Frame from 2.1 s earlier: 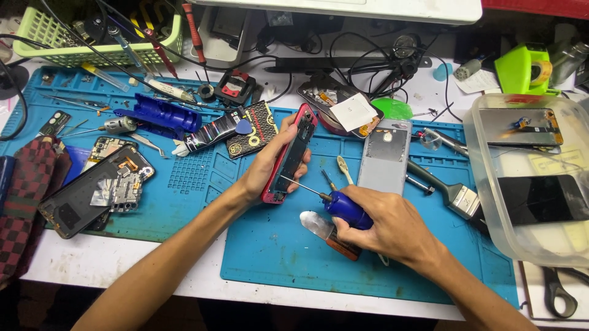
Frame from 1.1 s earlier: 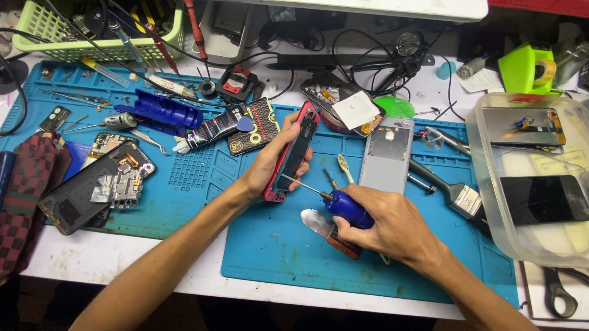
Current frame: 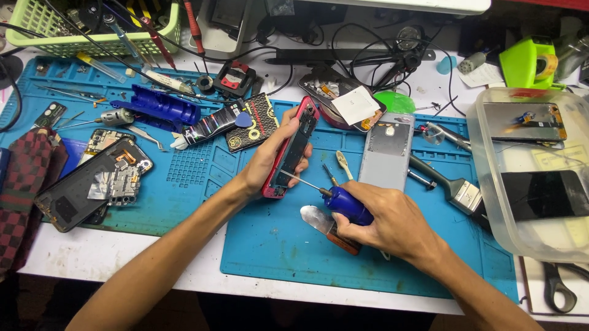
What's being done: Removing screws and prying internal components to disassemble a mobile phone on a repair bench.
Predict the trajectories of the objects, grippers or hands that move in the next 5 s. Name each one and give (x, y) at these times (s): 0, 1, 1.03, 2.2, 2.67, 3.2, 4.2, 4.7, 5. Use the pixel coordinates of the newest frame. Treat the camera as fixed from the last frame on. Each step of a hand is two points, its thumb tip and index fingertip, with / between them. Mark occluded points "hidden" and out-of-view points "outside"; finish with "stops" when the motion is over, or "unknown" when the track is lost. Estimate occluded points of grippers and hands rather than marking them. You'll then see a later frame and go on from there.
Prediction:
pink phone frame: (292, 148) (324, 182) (325, 185) (326, 206) stops
blue electric rotary tool: (349, 206) (367, 217) (366, 218) (364, 220) (361, 218) (362, 214) (363, 213) (355, 218) (355, 219)
left hand: (296, 120)/(314, 111) (317, 146)/(345, 165) (324, 147)/(349, 167) (306, 140)/(303, 144) (300, 127)/(297, 134) (301, 110)/(300, 122) (295, 141)/(305, 134) (288, 148)/(295, 148) (287, 142)/(293, 140)
right hand: (335, 217)/(337, 194) (364, 209)/(331, 205) (363, 210)/(330, 205) (341, 224)/(326, 215) (341, 220)/(325, 215) (344, 218)/(328, 206) (342, 216)/(329, 206) (334, 224)/(321, 213) (334, 222)/(321, 215)

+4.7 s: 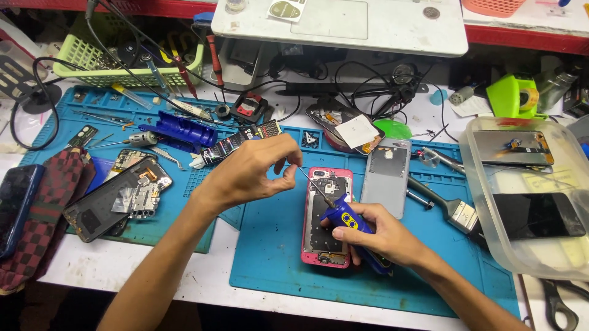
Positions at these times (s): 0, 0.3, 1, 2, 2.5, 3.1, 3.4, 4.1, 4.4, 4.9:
pink phone frame: (327, 217) (327, 217) (327, 217) (327, 217) (327, 217) (343, 188) (321, 168) (313, 166) (311, 163) (310, 160)
blue electric rotary tool: (354, 230) (354, 230) (354, 230) (348, 244) (372, 222) (375, 212) (376, 205) (356, 223) (355, 223) (354, 230)
left hand: (294, 164)/(300, 164) (293, 159)/(298, 158) (297, 156)/(299, 147) (224, 100)/(223, 103) (311, 147)/(304, 144) (325, 162)/(360, 174) (310, 153)/(335, 149) (304, 152)/(325, 142) (301, 152)/(321, 138) (299, 152)/(319, 135)
right hand: (334, 234)/(323, 226) (334, 232)/(323, 227) (336, 228)/(321, 225) (327, 246)/(310, 246) (354, 216)/(336, 212) (356, 210)/(343, 204) (359, 199)/(346, 194) (344, 232)/(346, 225) (343, 230)/(344, 224) (341, 239)/(345, 235)

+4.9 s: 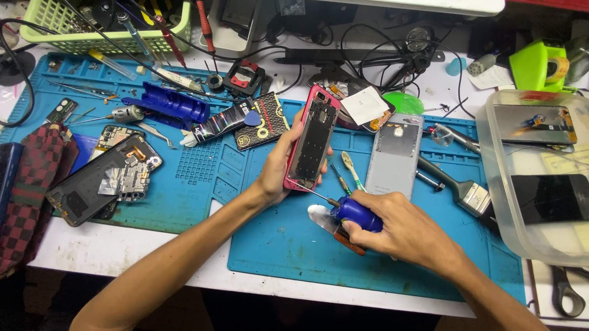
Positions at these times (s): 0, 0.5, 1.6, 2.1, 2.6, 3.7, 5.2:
pink phone frame: (312, 139) (310, 138) (299, 131) (307, 140) (308, 137) (290, 124) (300, 127)
blue electric rotary tool: (359, 214) (360, 212) (367, 201) (365, 206) (365, 208) (371, 200) (372, 201)
left hand: (299, 129)/(322, 110) (298, 130)/(319, 111) (287, 114)/(321, 108) (296, 120)/(326, 108) (292, 118)/(324, 108) (274, 107)/(309, 95) (305, 132)/(312, 83)
right hand: (345, 224)/(348, 219) (346, 223)/(349, 214) (354, 214)/(356, 184) (349, 220)/(352, 194) (348, 222)/(351, 196) (355, 214)/(360, 186) (354, 217)/(361, 189)

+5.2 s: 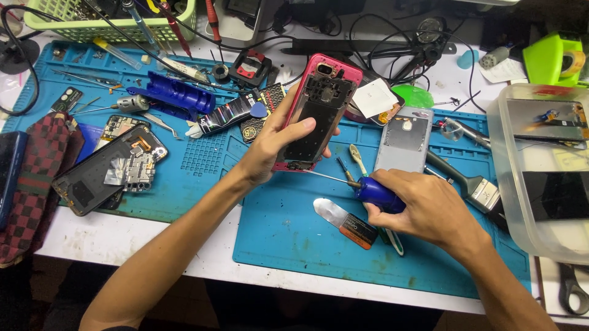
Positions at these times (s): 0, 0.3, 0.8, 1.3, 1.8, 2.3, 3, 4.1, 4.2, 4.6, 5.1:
pink phone frame: (317, 115) (315, 114) (308, 118) (323, 143) (323, 142) (321, 140) (315, 134) (309, 130) (309, 130) (305, 121) (300, 112)
blue electric rotary tool: (380, 195) (382, 193) (381, 197) (373, 201) (372, 204) (373, 204) (376, 203) (378, 204) (378, 205) (375, 207) (382, 195)
left hand: (315, 123)/(322, 73) (309, 118)/(321, 73) (295, 100)/(319, 77) (316, 122)/(342, 111) (318, 120)/(343, 110) (315, 119)/(339, 109) (305, 112)/(332, 104) (299, 106)/(330, 106) (300, 105)/(331, 104) (289, 99)/(325, 100) (280, 85)/(321, 94)
right hand: (361, 210)/(369, 183) (364, 207)/(372, 181) (364, 214)/(369, 184) (358, 217)/(359, 187) (357, 219)/(360, 190) (359, 221)/(362, 191) (361, 221)/(364, 191) (364, 221)/(365, 192) (364, 220)/(365, 192) (363, 223)/(363, 195) (364, 210)/(370, 181)

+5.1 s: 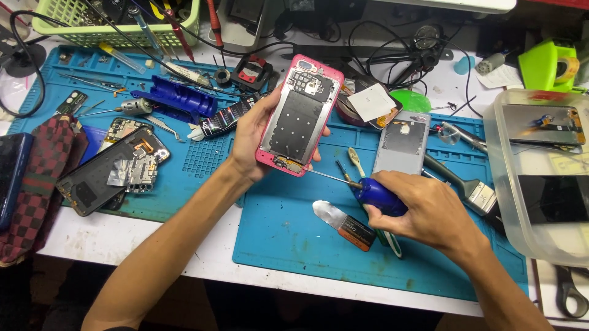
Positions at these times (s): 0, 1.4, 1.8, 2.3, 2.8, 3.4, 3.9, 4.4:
pink phone frame: (300, 116) (299, 114) (305, 112) (306, 113) (310, 101) (314, 143) (308, 171) (309, 175)
blue electric rotary tool: (380, 197) (382, 198) (399, 186) (404, 198) (408, 197) (398, 186) (387, 180) (389, 179)
left hand: (281, 89)/(320, 98) (280, 88)/(320, 95) (283, 94)/(318, 93) (305, 126)/(307, 89) (286, 98)/(315, 83) (304, 141)/(318, 75) (312, 120)/(349, 125) (317, 127)/(354, 135)
right hand: (362, 212)/(369, 183) (364, 214)/(372, 186) (385, 197)/(381, 180) (401, 194)/(373, 189) (406, 191)/(376, 186) (384, 192)/(375, 177) (367, 188)/(380, 164) (367, 187)/(381, 166)

